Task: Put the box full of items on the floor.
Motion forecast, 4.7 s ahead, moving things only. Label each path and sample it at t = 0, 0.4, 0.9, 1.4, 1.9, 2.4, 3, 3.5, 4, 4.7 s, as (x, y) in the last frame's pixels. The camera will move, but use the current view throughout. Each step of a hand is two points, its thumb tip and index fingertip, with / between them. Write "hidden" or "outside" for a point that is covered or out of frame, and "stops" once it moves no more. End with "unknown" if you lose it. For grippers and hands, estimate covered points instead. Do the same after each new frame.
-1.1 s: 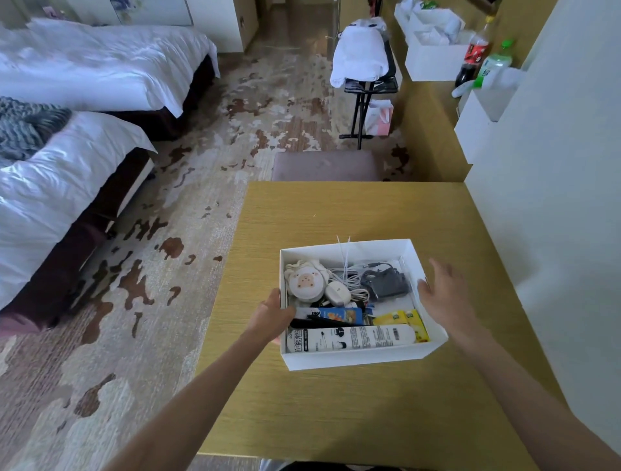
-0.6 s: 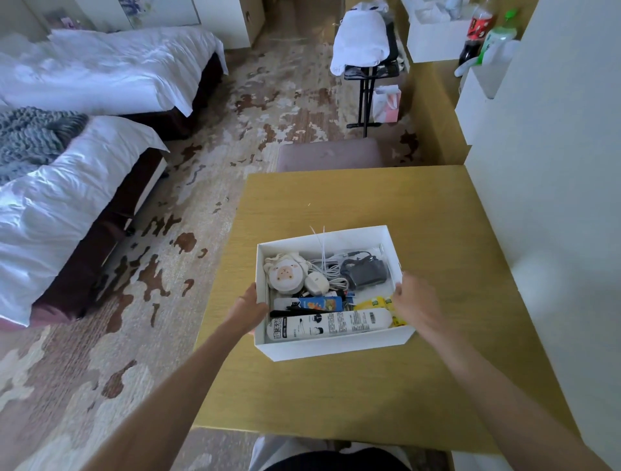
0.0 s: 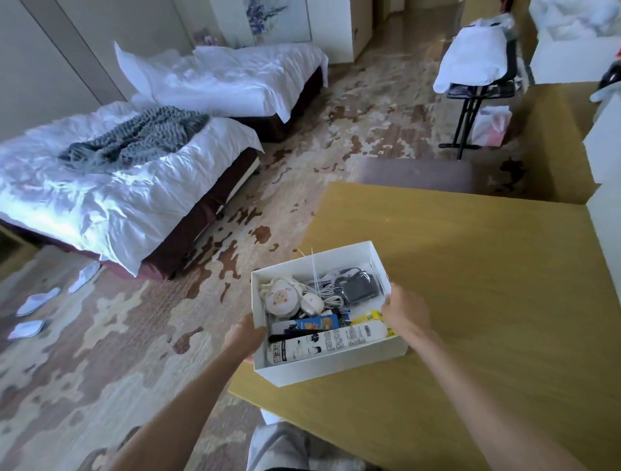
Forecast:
white box of assorted items: (324, 314) (293, 295) (201, 272) (74, 307) outside outside outside outside outside outside
left hand: (262, 329)/(262, 318) (234, 305)/(238, 301) (151, 285)/(155, 287) (21, 349)/(27, 352) outside outside outside outside outside outside
right hand: (393, 300)/(391, 302) (353, 282)/(353, 281) (249, 257)/(249, 262) (117, 271)/(122, 273) outside outside outside outside outside outside

